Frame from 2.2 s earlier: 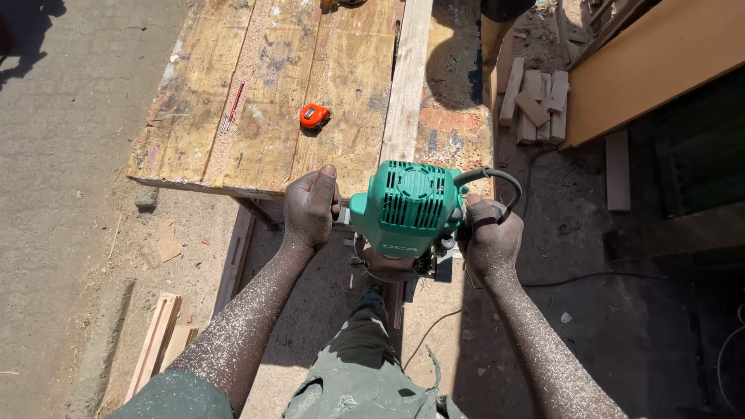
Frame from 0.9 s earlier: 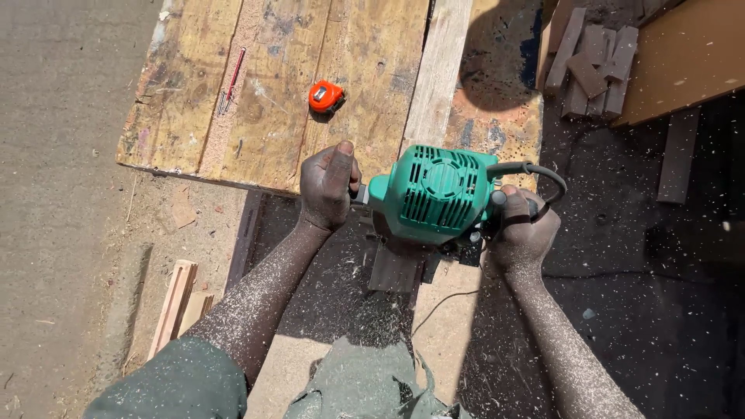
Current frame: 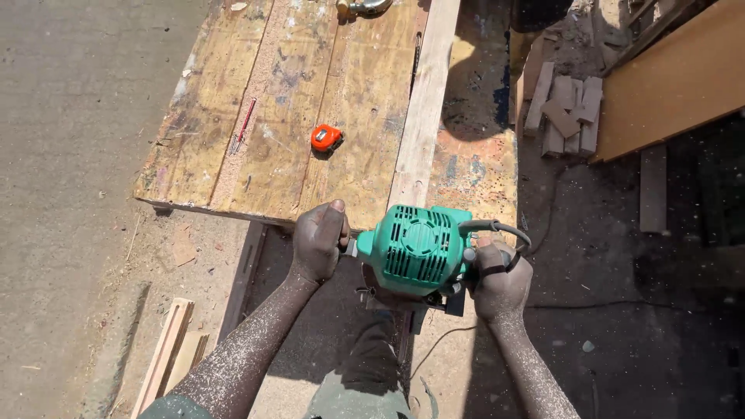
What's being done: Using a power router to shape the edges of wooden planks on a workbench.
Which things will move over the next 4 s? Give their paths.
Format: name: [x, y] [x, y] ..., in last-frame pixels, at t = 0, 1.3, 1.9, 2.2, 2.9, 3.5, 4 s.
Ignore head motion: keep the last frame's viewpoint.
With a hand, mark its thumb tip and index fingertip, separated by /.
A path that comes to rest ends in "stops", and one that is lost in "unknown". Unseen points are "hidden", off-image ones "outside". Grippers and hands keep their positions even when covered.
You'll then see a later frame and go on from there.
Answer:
green power router: [414, 256] [451, 42] outside outside outside [459, 10] [433, 147]
left hand: [339, 201]/[347, 236] outside/[398, 29] outside outside outside outside [362, 90]/[366, 124]
right hand: [490, 240]/[485, 265] [505, 29]/[502, 52] outside outside outside outside/[508, 15] [492, 146]/[486, 165]

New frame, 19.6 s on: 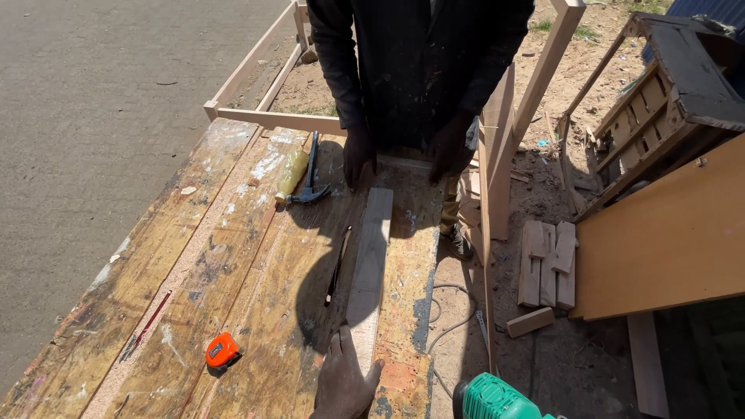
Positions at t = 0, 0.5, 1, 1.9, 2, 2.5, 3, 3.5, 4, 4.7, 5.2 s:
green power router: hidden hidden [460, 343] [366, 279] [365, 274] [370, 272] [344, 265] [365, 275] [362, 266] [356, 289] [363, 270]
short pale wooden plank: [368, 274] [384, 221] stops
left hand: [384, 360]/[344, 325] [374, 270]/[391, 304] [368, 286]/[407, 300] [298, 235]/[313, 262] [297, 231]/[313, 257] [305, 231]/[315, 257] [283, 234]/[294, 252] [304, 228]/[313, 254] [303, 223]/[311, 248] [288, 242]/[300, 271] [304, 226]/[314, 252]

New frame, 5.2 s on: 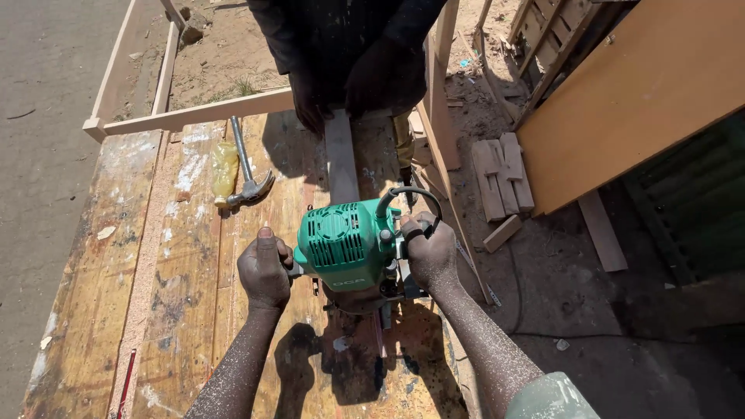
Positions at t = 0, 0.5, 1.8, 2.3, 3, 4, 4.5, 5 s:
green power router: [346, 250] [354, 249] [351, 255] [352, 294] [346, 207] [329, 79] [329, 61] [326, 91]
left hand: [262, 227]/[285, 251] [275, 231]/[294, 253] [269, 234]/[289, 258] [265, 272]/[283, 298] [266, 191]/[288, 215] [269, 64]/[285, 89] [269, 43]/[286, 65] [263, 76]/[269, 102]
right hand: [407, 216]/[410, 236] [415, 218]/[420, 238] [404, 222]/[410, 244] [405, 262]/[409, 288] [391, 184]/[401, 202] [363, 66]/[367, 74] [356, 46]/[362, 45] [371, 75]/[367, 86]

